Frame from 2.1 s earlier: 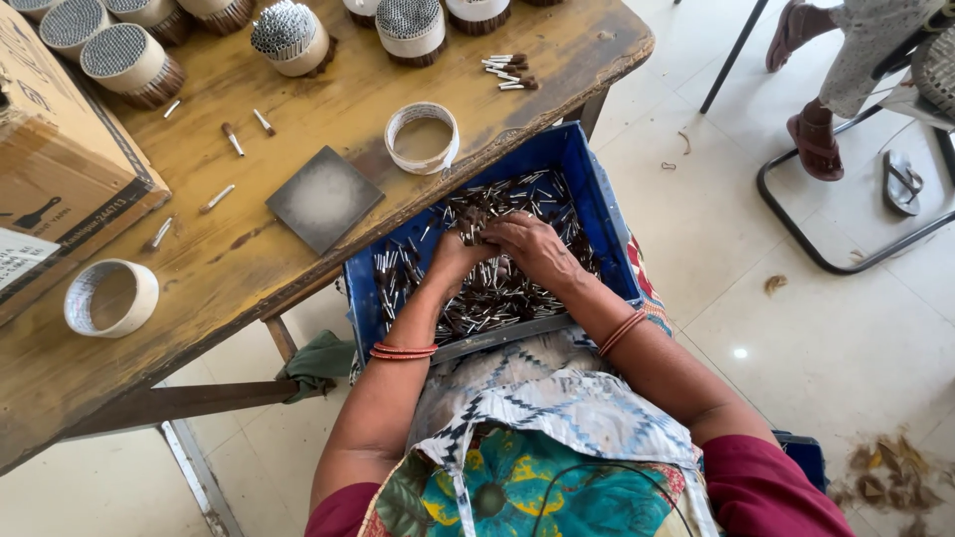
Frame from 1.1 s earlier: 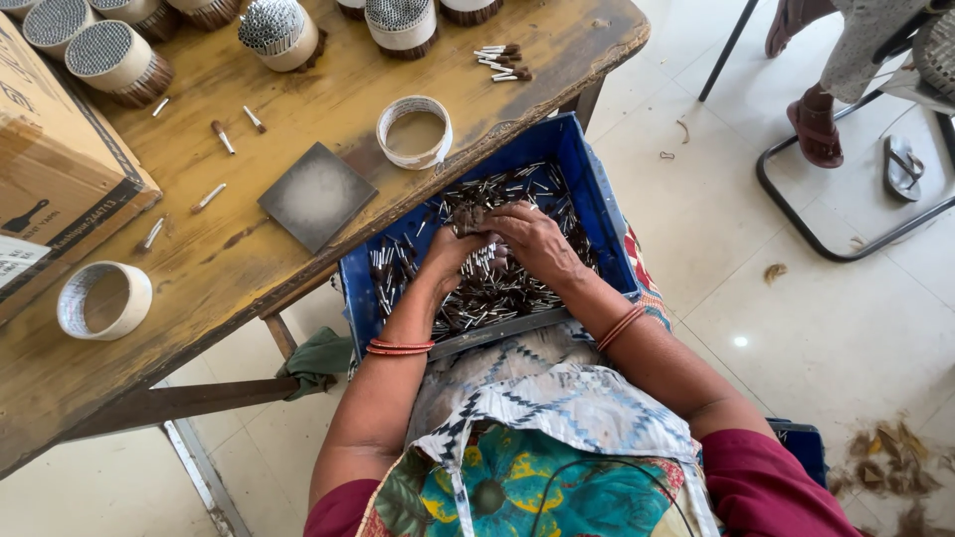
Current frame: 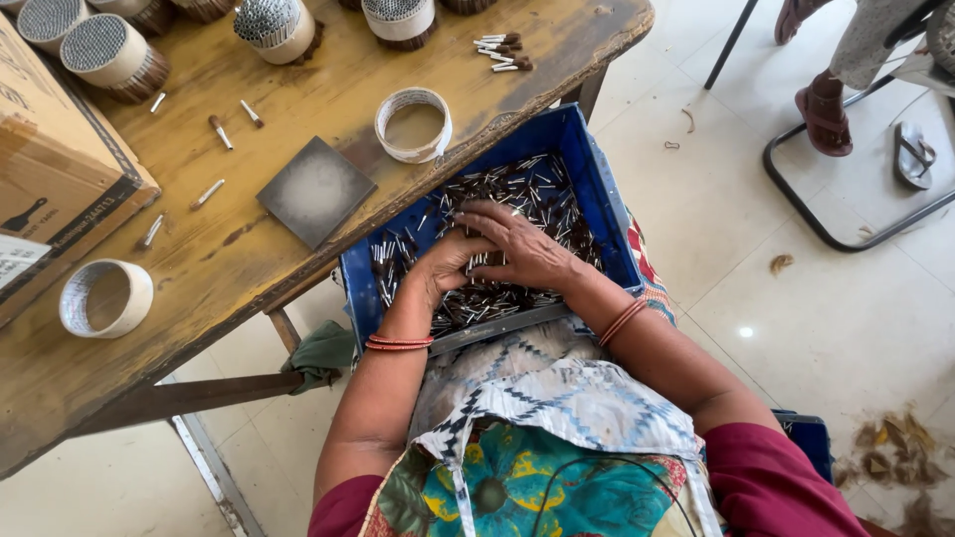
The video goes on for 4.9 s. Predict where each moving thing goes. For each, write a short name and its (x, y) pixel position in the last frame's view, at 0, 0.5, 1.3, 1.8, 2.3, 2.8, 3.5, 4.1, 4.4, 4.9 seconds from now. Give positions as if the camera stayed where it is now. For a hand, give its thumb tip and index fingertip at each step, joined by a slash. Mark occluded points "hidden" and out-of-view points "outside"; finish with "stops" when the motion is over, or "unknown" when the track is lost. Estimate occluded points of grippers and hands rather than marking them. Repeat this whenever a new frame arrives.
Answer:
bunch of small brown brush heads: (475, 242) (473, 231) (470, 220) (469, 233) (472, 219) (470, 220) (469, 219) (461, 212) stops
left hand: (495, 243)/(501, 228) (465, 206)/(473, 208) (492, 231)/(481, 214) (475, 215)/(482, 206) (493, 232)/(488, 216) (479, 210)/(488, 208) (494, 230)/(493, 219) (487, 218)/(485, 209) stops
right hand: (477, 271)/(463, 208) (480, 270)/(457, 262) (487, 232)/(479, 209) (474, 261)/(465, 227) (489, 233)/(478, 214) (496, 223)/(488, 208) (489, 225)/(482, 206) (485, 226)/(480, 207) (488, 230)/(483, 214) (481, 234)/(477, 215)

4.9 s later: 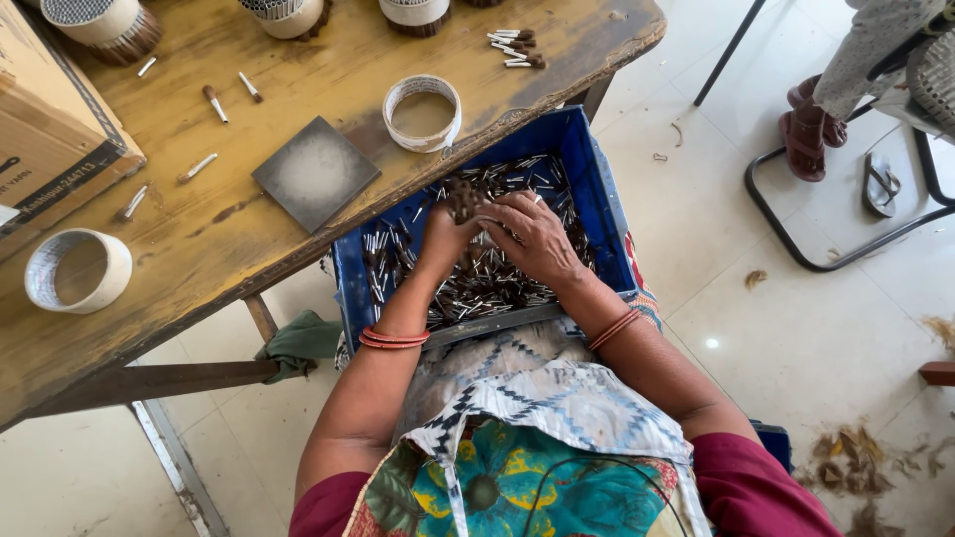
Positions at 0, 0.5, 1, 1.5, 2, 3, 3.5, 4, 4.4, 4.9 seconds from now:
bunch of small brown brush heads: (464, 204) (464, 215) (471, 220) (462, 206) (477, 227) (476, 223) (473, 219) (468, 210) (458, 213) (474, 227)
left hand: (487, 217)/(482, 205) (478, 206)/(485, 203) (496, 237)/(497, 212) (493, 220)/(487, 207) (500, 244)/(505, 223) (491, 233)/(487, 216) (487, 215)/(488, 208) (499, 223)/(490, 208) (482, 211)/(482, 203) (501, 243)/(503, 225)
right hand: (484, 230)/(481, 210) (489, 225)/(493, 210) (466, 271)/(462, 188) (492, 223)/(491, 206) (473, 268)/(465, 199) (488, 237)/(475, 217) (497, 230)/(488, 213) (493, 214)/(491, 188) (496, 219)/(494, 209) (474, 264)/(459, 203)

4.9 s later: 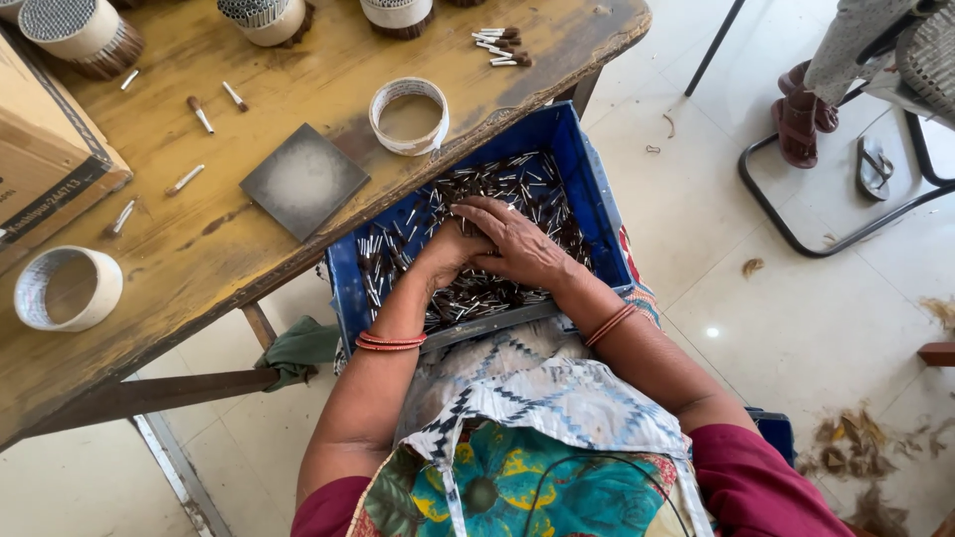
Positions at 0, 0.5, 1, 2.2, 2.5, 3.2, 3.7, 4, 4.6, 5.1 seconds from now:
bunch of small brown brush heads: (470, 227) (467, 217) (477, 221) (460, 213) (464, 221) (469, 217) (459, 209) (460, 215) (460, 209) (471, 223)
left hand: (498, 242)/(499, 224) (491, 228)/(489, 215) (503, 238)/(495, 218) (489, 225)/(481, 209) (485, 222)/(482, 209) (493, 231)/(490, 208) (484, 219)/(483, 202) (482, 210)/(481, 198) (480, 216)/(483, 211) (492, 236)/(495, 215)
right hand: (471, 264)/(455, 203) (494, 220)/(485, 212) (496, 212)/(490, 185) (489, 225)/(485, 208) (512, 211)/(508, 202) (476, 247)/(475, 191) (489, 228)/(484, 213) (495, 215)/(496, 204) (480, 241)/(474, 224) (468, 264)/(462, 194)

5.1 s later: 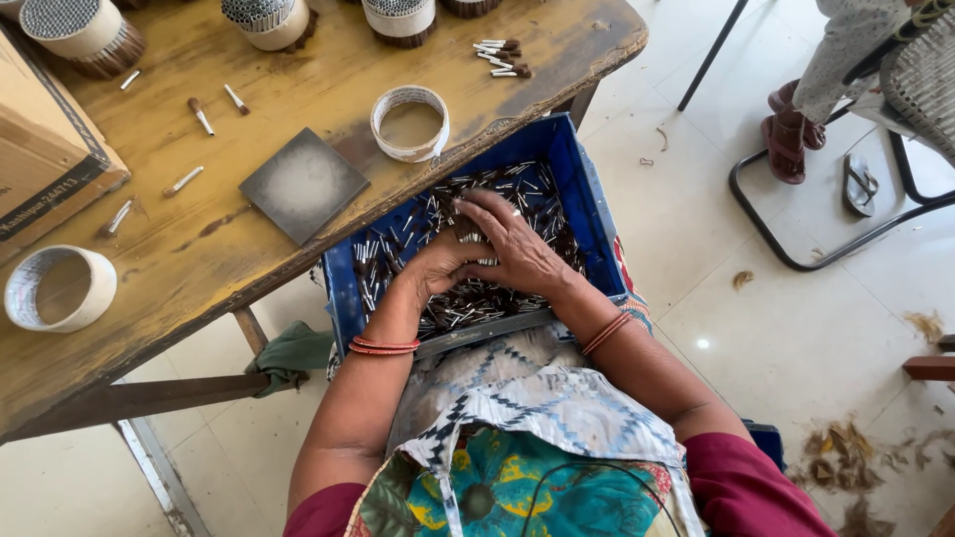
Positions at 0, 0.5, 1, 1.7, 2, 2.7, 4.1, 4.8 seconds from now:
bunch of small brown brush heads: (469, 231) (457, 227) (476, 233) (469, 230) (487, 238) (461, 225) (475, 234) (489, 236)
left hand: (489, 245)/(492, 223) (471, 217)/(473, 205) (486, 221)/(493, 215) (479, 217)/(479, 208) (507, 255)/(507, 230) (475, 217)/(476, 207) (491, 245)/(482, 214) (501, 254)/(480, 177)
right hand: (465, 272)/(460, 203) (473, 257)/(460, 221) (496, 218)/(496, 210) (489, 225)/(493, 218) (485, 223)/(481, 207) (482, 235)/(483, 191) (467, 254)/(460, 216) (482, 224)/(481, 218)

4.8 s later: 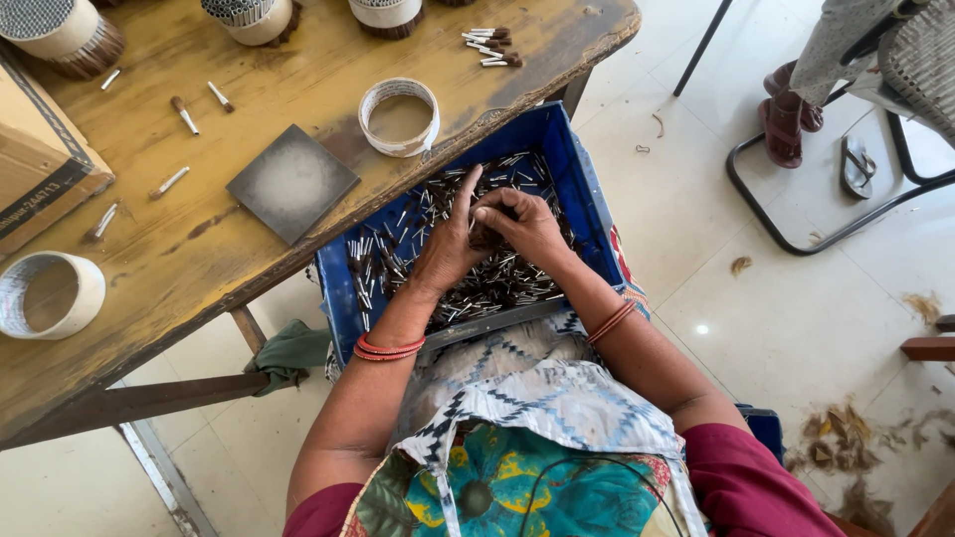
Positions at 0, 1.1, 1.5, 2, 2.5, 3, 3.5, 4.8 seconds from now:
bunch of small brown brush heads: (485, 228) (471, 227) (488, 226) (455, 206) (463, 223) (478, 225) (479, 227) (459, 231)
left hand: (497, 247)/(475, 168) (494, 235)/(495, 218) (506, 235)/(487, 175) (476, 205)/(476, 191) (489, 240)/(493, 216) (494, 235)/(476, 183) (492, 231)/(471, 171) (488, 240)/(489, 212)
right hand: (477, 216)/(476, 209) (469, 262)/(456, 199) (487, 209)/(487, 201) (495, 206)/(498, 195) (468, 261)/(450, 201) (481, 216)/(481, 203) (487, 213)/(484, 205) (459, 266)/(446, 203)

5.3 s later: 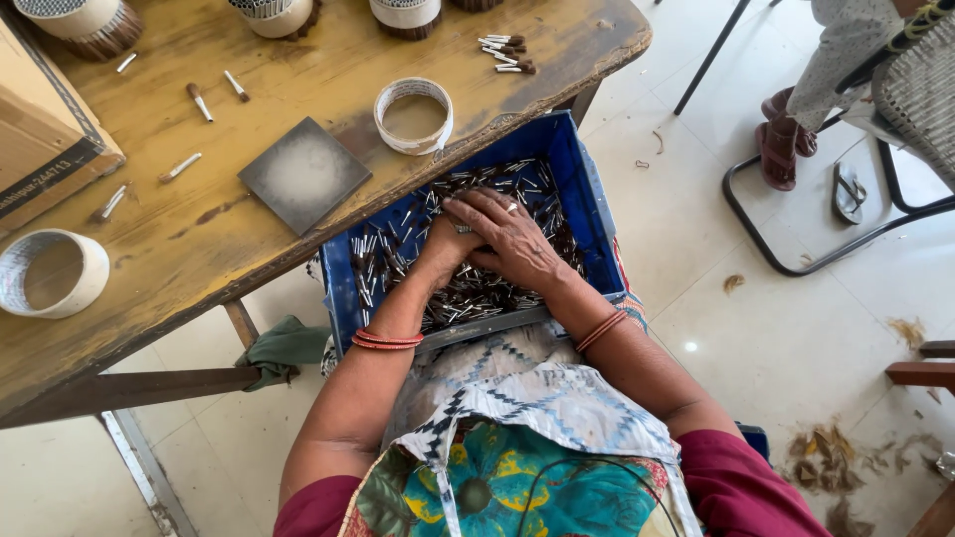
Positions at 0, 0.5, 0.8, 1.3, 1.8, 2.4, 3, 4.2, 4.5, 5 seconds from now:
bunch of small brown brush heads: (466, 230) (487, 231) (488, 170) (395, 93) stops
blue plastic crate of brush heads: (472, 239) (472, 239) (472, 239) (472, 239) (472, 239) (479, 237) (486, 267) (337, 365) (353, 356) (383, 322)
left hand: (491, 233)/(488, 210) (512, 266)/(477, 170) (524, 270)/(528, 225) (525, 287)/(539, 268) (522, 299)/(526, 281) (450, 285)/(446, 267) (335, 278)/(334, 273) (237, 452)/(245, 431) (199, 440)/(213, 420) (217, 384)/(226, 365)
right hand: (467, 263)/(451, 200) (471, 240)/(479, 227) (475, 139)/(490, 150) (375, 109)/(376, 79) (450, 61)/(432, 18) (596, 235)/(603, 198) (591, 224)/(603, 195) (442, 252)/(443, 231) (477, 215)/(468, 201) (565, 240)/(567, 211)

